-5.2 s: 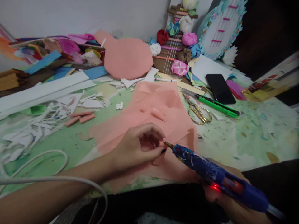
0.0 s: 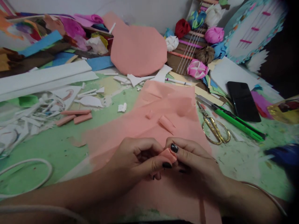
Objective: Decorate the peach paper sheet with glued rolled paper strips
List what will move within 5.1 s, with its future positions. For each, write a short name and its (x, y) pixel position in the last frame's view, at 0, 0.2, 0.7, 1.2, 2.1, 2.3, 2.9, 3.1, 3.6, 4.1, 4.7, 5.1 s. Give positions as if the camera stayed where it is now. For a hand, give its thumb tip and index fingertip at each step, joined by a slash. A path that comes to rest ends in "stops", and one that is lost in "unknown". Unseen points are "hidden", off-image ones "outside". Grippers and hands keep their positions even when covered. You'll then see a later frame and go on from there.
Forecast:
peach rolled paper strip: (166, 157) (165, 158) (162, 161) (162, 162) (162, 161) (162, 159) (161, 158) (161, 158) (161, 158) (161, 156) (159, 154) (159, 155)
left hand: (170, 161)/(168, 164) (171, 161)/(164, 166) (172, 162)/(161, 170) (172, 163)/(162, 170) (171, 165)/(161, 170) (171, 162)/(163, 167) (169, 163)/(161, 168) (169, 160)/(162, 166) (169, 160)/(161, 167) (169, 160)/(164, 164) (168, 157)/(162, 162) (169, 161)/(167, 165)
right hand: (169, 145)/(176, 163) (169, 146)/(174, 165) (169, 151)/(174, 168) (170, 152)/(173, 169) (170, 152)/(172, 169) (173, 152)/(171, 169) (169, 153)/(169, 168) (171, 152)/(167, 166) (170, 155)/(168, 168) (172, 153)/(169, 164) (170, 155)/(170, 161) (170, 151)/(170, 158)

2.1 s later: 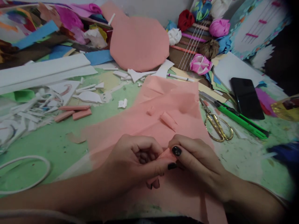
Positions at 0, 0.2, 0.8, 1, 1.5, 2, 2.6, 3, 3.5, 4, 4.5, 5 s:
peach rolled paper strip: (165, 159) (164, 156) (163, 155) (164, 155) (163, 156) (164, 153) (162, 151) (162, 152) (157, 154) (154, 155) stops
left hand: (174, 162)/(164, 167) (174, 159)/(166, 165) (173, 160)/(163, 166) (172, 158)/(165, 164) (172, 158)/(164, 165) (172, 157)/(166, 162) (171, 155)/(164, 159) (172, 159)/(170, 163) (166, 157)/(170, 162) (164, 158)/(169, 166) stops
right hand: (173, 149)/(175, 167) (177, 149)/(175, 166) (173, 150)/(172, 165) (174, 149)/(170, 163) (173, 152)/(171, 165) (175, 150)/(173, 162) (173, 152)/(173, 159) (174, 148)/(173, 156) (172, 146)/(173, 148) (173, 151)/(175, 152) (171, 155)/(174, 155) (169, 161)/(174, 154)

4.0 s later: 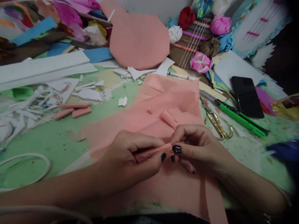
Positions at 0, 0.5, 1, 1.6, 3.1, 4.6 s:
peach rolled paper strip: (155, 152) (154, 153) (154, 153) (155, 152) (154, 153) (114, 94)
left hand: (164, 155)/(169, 163) (162, 155)/(170, 163) (162, 155)/(171, 162) (163, 153)/(176, 161) (163, 155)/(166, 165) (116, 97)/(124, 97)
right hand: (174, 149)/(175, 149) (172, 152)/(174, 153) (170, 159)/(174, 152) (171, 158)/(174, 151) (169, 159)/(176, 152) (184, 137)/(178, 134)

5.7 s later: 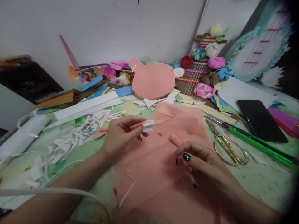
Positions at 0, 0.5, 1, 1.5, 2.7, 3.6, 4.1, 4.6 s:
peach rolled paper strip: (138, 125) (174, 156) (164, 152) (162, 146) (114, 124) stops
small white paper scrap: (149, 126) (174, 164) (176, 162) (196, 145) hidden hidden hidden hidden
left hand: (146, 126)/(147, 122) (168, 160)/(180, 156) (168, 155)/(171, 149) (165, 156)/(167, 143) (137, 129)/(136, 136) (144, 134)/(144, 137) (143, 131)/(150, 133) (152, 136)/(153, 130)
right hand: (182, 156)/(178, 157) (174, 165)/(175, 159) (177, 165)/(180, 165) (202, 147)/(207, 153) (248, 127)/(241, 120) unknown

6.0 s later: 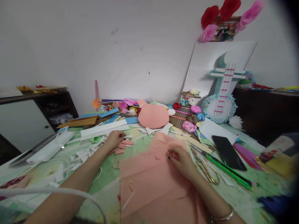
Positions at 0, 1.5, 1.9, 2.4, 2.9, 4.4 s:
thin white paper roll: hidden hidden (149, 128) (159, 160) (160, 161) (155, 159)
thin white paper roll: hidden hidden (151, 127) (162, 159) (166, 164) (161, 161)
left hand: (123, 137)/(126, 137) (138, 127)/(137, 125) (150, 131)/(149, 133) (162, 168)/(172, 163) (169, 169)/(166, 168) (167, 166)/(162, 165)
right hand: (171, 156)/(168, 154) (169, 163)/(165, 160) (173, 151)/(169, 144) (168, 158)/(164, 156) (170, 156)/(166, 155) (166, 160)/(163, 161)

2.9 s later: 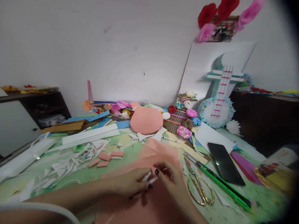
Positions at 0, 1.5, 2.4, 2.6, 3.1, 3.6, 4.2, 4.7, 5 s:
large peach paper sheet: (152, 196) (152, 196) (152, 196) (152, 196) (150, 193) (162, 171) (195, 142) (187, 136) (174, 123)
curled peach paper offcut: hidden hidden hidden hidden (165, 172) (179, 164) hidden hidden hidden
thin white paper roll: (146, 177) (141, 175) (146, 183) (145, 180) (129, 182) (119, 152) hidden hidden hidden
thin white paper roll: (153, 180) (147, 176) (150, 185) (156, 182) (139, 167) (118, 138) hidden hidden hidden
left hand: (155, 188)/(153, 186) (154, 184)/(149, 181) (155, 184)/(149, 181) (154, 184)/(153, 179) (137, 164)/(140, 161) (127, 137)/(123, 138) (125, 141)/(124, 133) (151, 142)/(151, 128) (166, 98)/(163, 91)
right hand: (157, 171)/(153, 169) (152, 176)/(150, 177) (150, 184)/(152, 179) (157, 171)/(158, 166) (173, 165)/(175, 157) (190, 151)/(190, 158) (222, 149)/(222, 158) (188, 116)/(185, 117) (175, 97)/(183, 100)

